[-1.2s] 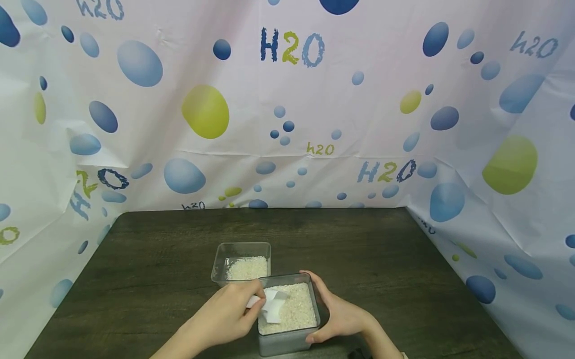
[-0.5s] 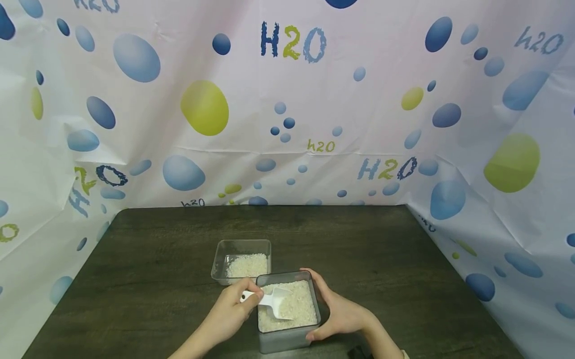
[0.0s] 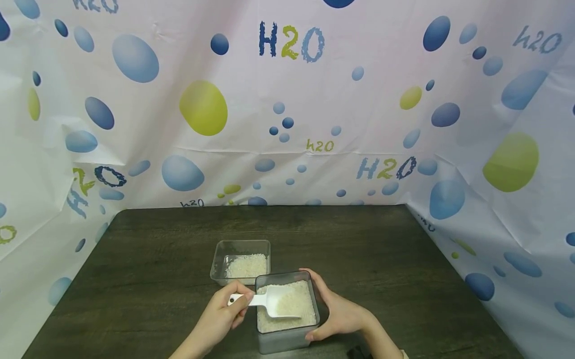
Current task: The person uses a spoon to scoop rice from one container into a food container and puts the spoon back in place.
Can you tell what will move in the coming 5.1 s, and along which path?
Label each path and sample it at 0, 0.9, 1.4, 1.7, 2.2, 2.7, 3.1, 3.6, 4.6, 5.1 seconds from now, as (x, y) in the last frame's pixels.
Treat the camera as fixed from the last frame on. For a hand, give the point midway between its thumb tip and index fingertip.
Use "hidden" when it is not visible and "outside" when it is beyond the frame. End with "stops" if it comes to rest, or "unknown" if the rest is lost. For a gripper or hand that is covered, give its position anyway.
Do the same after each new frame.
white plastic scoop: (272, 301) (271, 299) (270, 299) (271, 299) (259, 288) (224, 254) (216, 257) (214, 260) (214, 258) (211, 254)
left hand: (254, 297) (243, 306) (243, 308) (242, 309) (230, 297) (197, 266) (192, 264) (191, 263) (196, 255) (197, 251)

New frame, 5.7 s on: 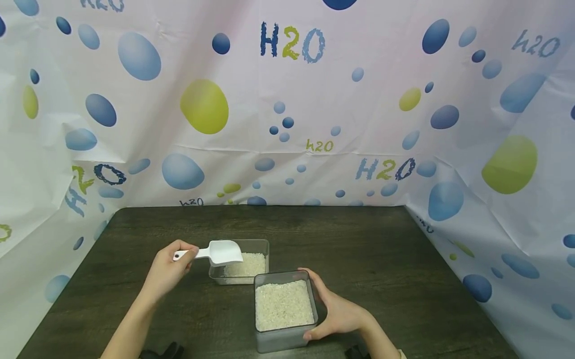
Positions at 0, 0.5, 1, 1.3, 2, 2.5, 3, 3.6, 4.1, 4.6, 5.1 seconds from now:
white plastic scoop: (217, 252) (233, 259) (261, 288) (265, 290) (267, 297) (269, 298) (273, 300) (273, 298) (269, 297) (269, 298) (259, 286)
left hand: (196, 251) (209, 258) (245, 278) (254, 284) (257, 292) (259, 293) (259, 295) (249, 297) (242, 303) (242, 303) (231, 294)

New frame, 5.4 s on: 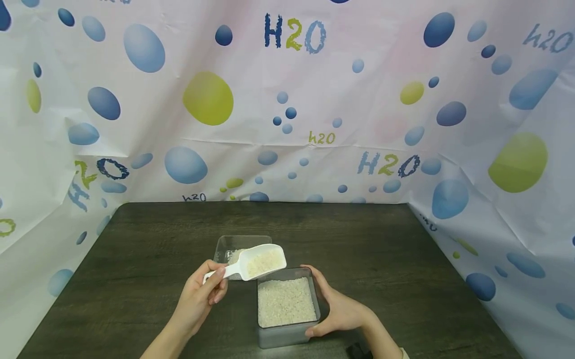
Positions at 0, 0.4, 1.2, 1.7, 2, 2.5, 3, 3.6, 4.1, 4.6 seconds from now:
white plastic scoop: (252, 264) (242, 244) (241, 258) (243, 258) (237, 257) (225, 255) (219, 250) (227, 239) (256, 268) (265, 285)
left hand: (225, 274) (217, 252) (225, 257) (226, 255) (221, 254) (212, 251) (205, 248) (203, 245) (231, 265) (252, 284)

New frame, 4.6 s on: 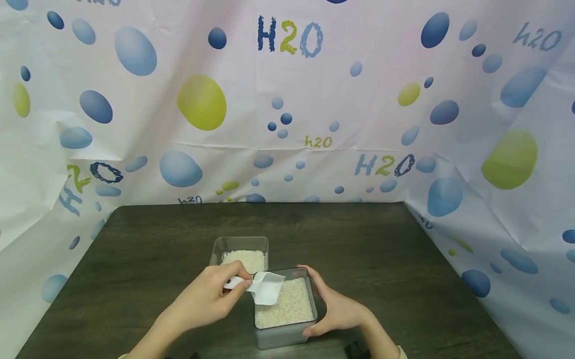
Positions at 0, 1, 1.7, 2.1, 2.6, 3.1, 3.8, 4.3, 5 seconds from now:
white plastic scoop: (261, 286) (268, 297) (271, 298) (274, 298) (274, 298) (271, 295) (268, 291) (259, 282) (225, 252)
left hand: (249, 286) (261, 295) (262, 292) (260, 294) (251, 300) (246, 303) (243, 304) (233, 295) (201, 266)

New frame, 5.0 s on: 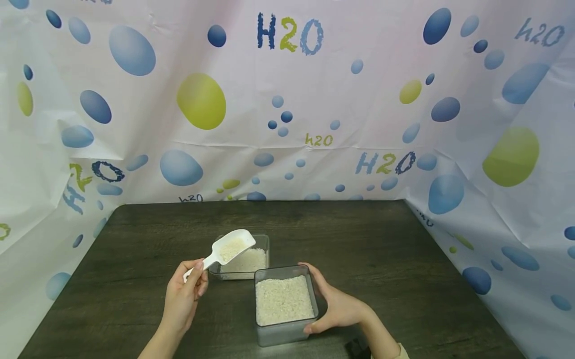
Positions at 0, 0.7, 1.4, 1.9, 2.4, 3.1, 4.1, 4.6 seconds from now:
white plastic scoop: (226, 250) (225, 256) (225, 257) (221, 259) (219, 254) (220, 247) (263, 284) (267, 294)
left hand: (202, 264) (207, 261) (212, 256) (212, 258) (212, 256) (200, 250) (253, 283) (259, 293)

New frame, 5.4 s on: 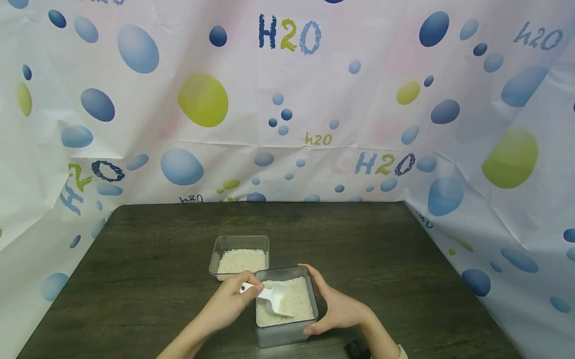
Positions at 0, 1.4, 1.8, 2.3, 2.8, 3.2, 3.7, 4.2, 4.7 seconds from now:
white plastic scoop: (272, 296) (274, 284) (275, 283) (271, 281) (257, 269) (226, 246) (220, 258) (225, 256) (222, 253)
left hand: (262, 289) (248, 288) (247, 290) (244, 288) (228, 278) (199, 256) (198, 260) (209, 254) (211, 251)

